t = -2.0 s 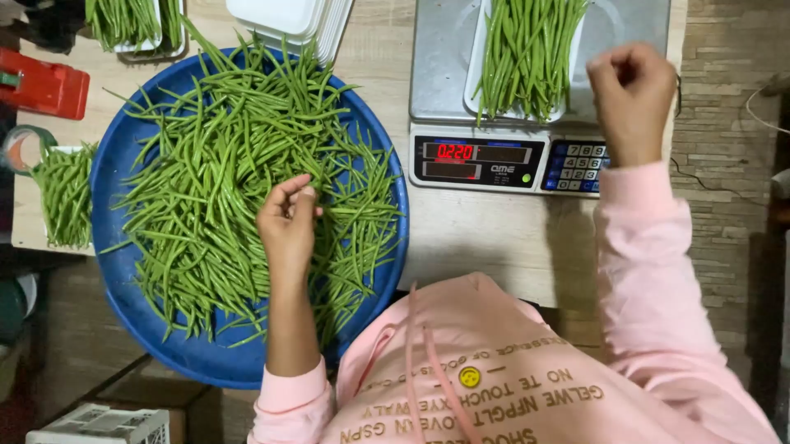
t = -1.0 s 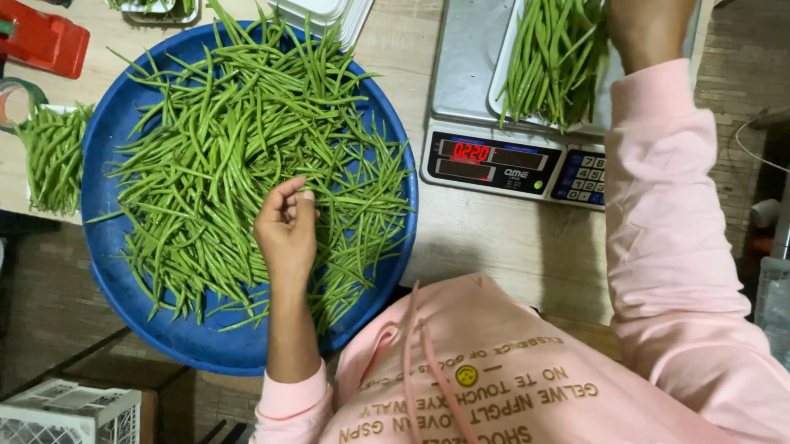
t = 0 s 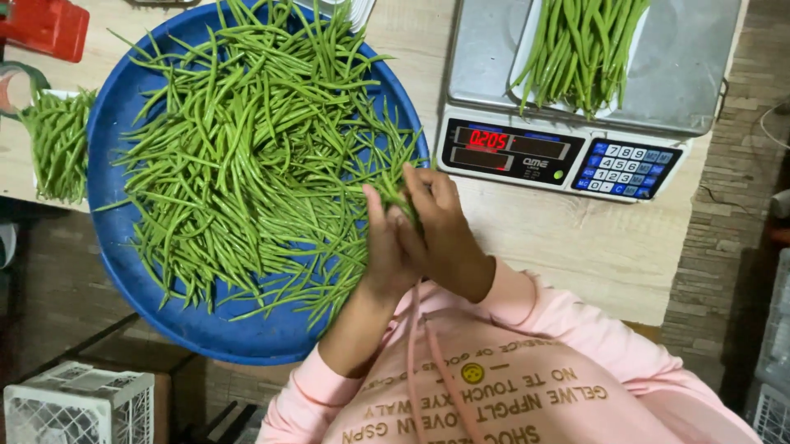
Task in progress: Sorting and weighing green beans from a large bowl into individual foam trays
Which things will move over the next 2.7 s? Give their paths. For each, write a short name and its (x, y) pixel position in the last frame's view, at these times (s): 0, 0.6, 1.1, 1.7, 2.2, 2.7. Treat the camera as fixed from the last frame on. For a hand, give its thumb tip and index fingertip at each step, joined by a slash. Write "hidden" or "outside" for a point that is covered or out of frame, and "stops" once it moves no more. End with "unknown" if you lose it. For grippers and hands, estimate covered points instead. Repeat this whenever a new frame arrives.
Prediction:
foam tray filled with green beans: (583, 43) (583, 43) (583, 43) (578, 33) outside outside
stack of white foam trays: (342, 9) (342, 9) (342, 9) (342, 9) (342, 9) outside
left hand: (370, 181)/(423, 171) (326, 212)/(296, 184) (463, 95)/(470, 79) (501, 73)/(506, 62) (347, 30)/outside (159, 56)/(149, 24)
right hand: (399, 211)/(406, 162) (600, 108)/(595, 94) (632, 84)/(621, 80) (613, 92)/(609, 79) (486, 11)/outside outside

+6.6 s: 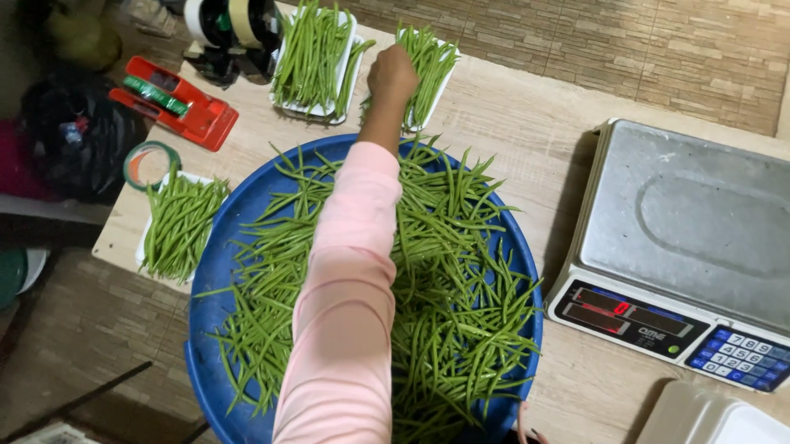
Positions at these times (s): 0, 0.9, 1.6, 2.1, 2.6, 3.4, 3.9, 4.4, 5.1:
empty white foam tray: hidden outside outside (744, 242) (728, 256) (689, 290) stops
left hand: (404, 77)/(407, 75) (429, 330)/(427, 313) (394, 394)/(390, 374) (411, 397)/(407, 379) (463, 410)/(454, 376) (443, 386)/(414, 354) (416, 382)/(378, 367) (434, 360)/(405, 347) (392, 308)/(350, 265)
right hand: (692, 418)/(715, 386) outside outside outside unknown

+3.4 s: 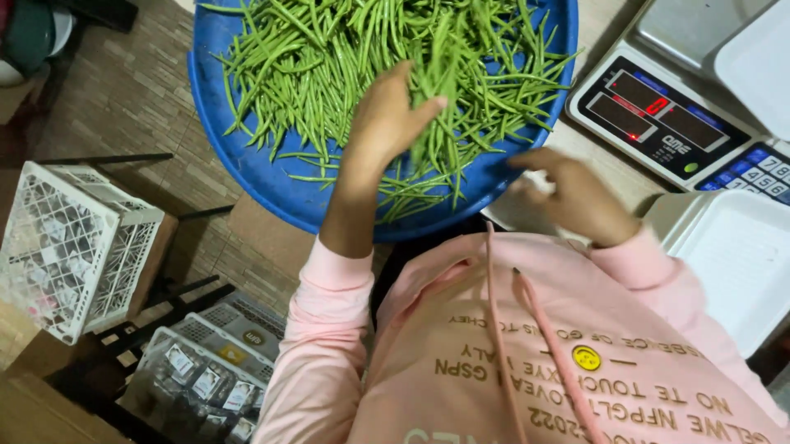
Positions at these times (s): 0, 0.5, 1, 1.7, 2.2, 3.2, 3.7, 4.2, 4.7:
aligned bundle of green beans: hidden hidden hidden hidden hidden hidden (498, 73) (508, 91) (504, 83)
handful of green beans: hidden hidden hidden outside (422, 27) hidden hidden hidden hidden
left hand: (446, 101)/(424, 76) (417, 133)/(383, 117) (442, 113)/(415, 95) (412, 40)/outside (408, 94)/(377, 33) (417, 78)/(404, 63) (434, 81)/(435, 73) (428, 105)/(419, 92) (458, 81)/(463, 80)
right hand: (525, 186)/(509, 161) (484, 224)/(471, 203) (480, 217)/(469, 210) (489, 215)/(467, 204) (488, 210)/(465, 199) (482, 121)/(470, 112) (497, 72)/(473, 56) (516, 85)/(472, 69) (489, 84)/(471, 68)

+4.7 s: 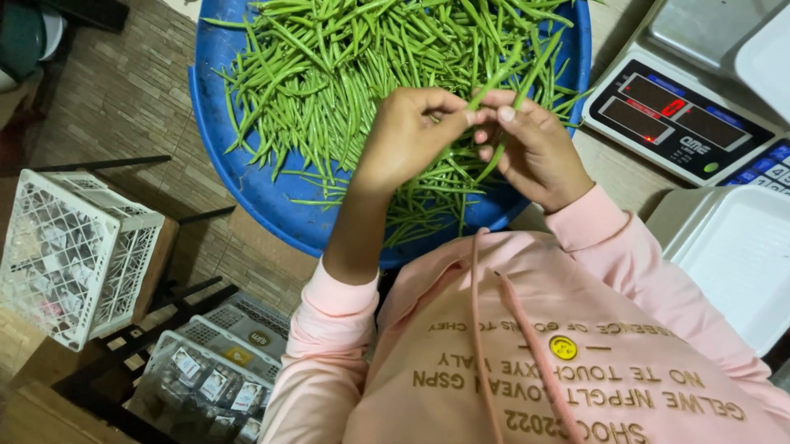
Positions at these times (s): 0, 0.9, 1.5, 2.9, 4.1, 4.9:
aligned bundle of green beans: (513, 111) (536, 129) (560, 131) (501, 136) (518, 138) (522, 139)
left hand: (469, 115)/(473, 113) (447, 145)/(451, 137) (463, 159)/(463, 149) (454, 110)/(442, 90) (404, 93)/(388, 106) (460, 112)/(423, 99)
right hand: (499, 113)/(479, 94) (541, 95)/(520, 104) (555, 95)/(544, 95) (503, 114)/(472, 107) (506, 121)/(499, 117) (510, 120)/(499, 111)

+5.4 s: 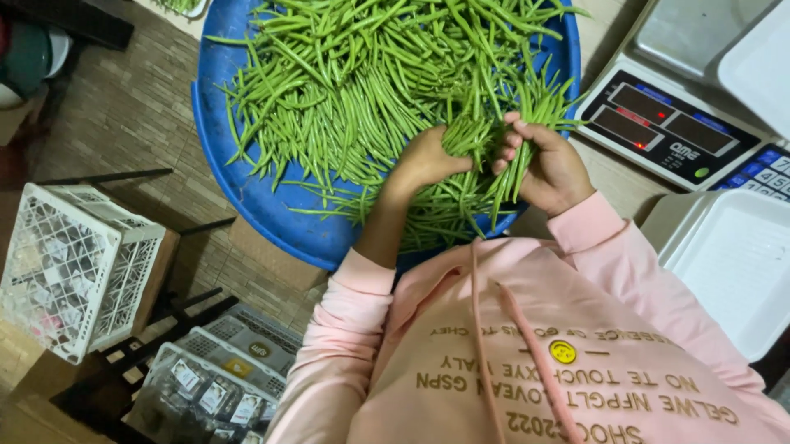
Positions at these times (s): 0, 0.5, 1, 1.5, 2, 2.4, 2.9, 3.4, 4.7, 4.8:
aligned bundle of green beans: (526, 143) (537, 146) (555, 139) (557, 139) (537, 149) (522, 147) (545, 143) (533, 149) (531, 154) (531, 157)
handful of green beans: (467, 133) (431, 39) hidden hidden hidden hidden hidden hidden hidden hidden
left hand: (479, 165)/(458, 150) (434, 78)/(404, 24) (424, 60)/(405, 26) (407, 72)/(403, 56) (421, 79)/(422, 58) (478, 97)/(499, 75) (461, 130)/(461, 120) (508, 121)/(527, 94) (535, 82)/(494, 85) (548, 129)/(525, 120)
right hand: (514, 126)/(504, 118) (531, 120)/(525, 114) (548, 115)/(548, 110) (555, 109)/(552, 116) (539, 117)/(522, 112) (542, 106)/(495, 119) (554, 110)/(540, 113) (547, 110)/(506, 115) (530, 119)/(509, 127) (543, 109)/(512, 120)

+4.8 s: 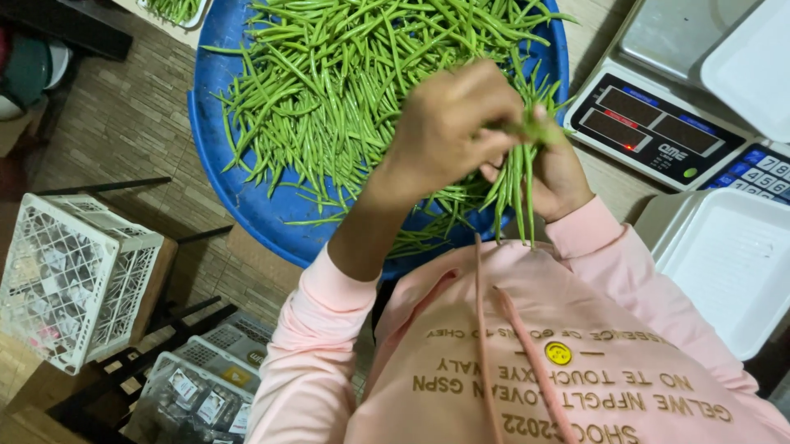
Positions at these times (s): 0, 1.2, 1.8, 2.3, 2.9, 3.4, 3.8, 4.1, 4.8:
aligned bundle of green beans: (520, 158) (531, 124) (527, 152) (525, 156) (519, 139) (525, 147) (529, 147) (526, 147) (513, 156)
left hand: (532, 130)/(509, 121) (543, 215)/(539, 216) (471, 117)/(469, 100) (475, 91)/(472, 78) (500, 194)/(528, 183) (460, 131)/(428, 99) (458, 120)/(442, 109) (443, 93)/(445, 97) (463, 97)/(475, 87)
right hand: (529, 111)/(500, 123) (526, 121)/(510, 112) (543, 106)/(509, 120) (531, 115)/(512, 121) (521, 129)/(500, 105) (555, 108)/(503, 106) (555, 109)/(510, 106) (531, 121)/(512, 113) (498, 151)/(484, 132)

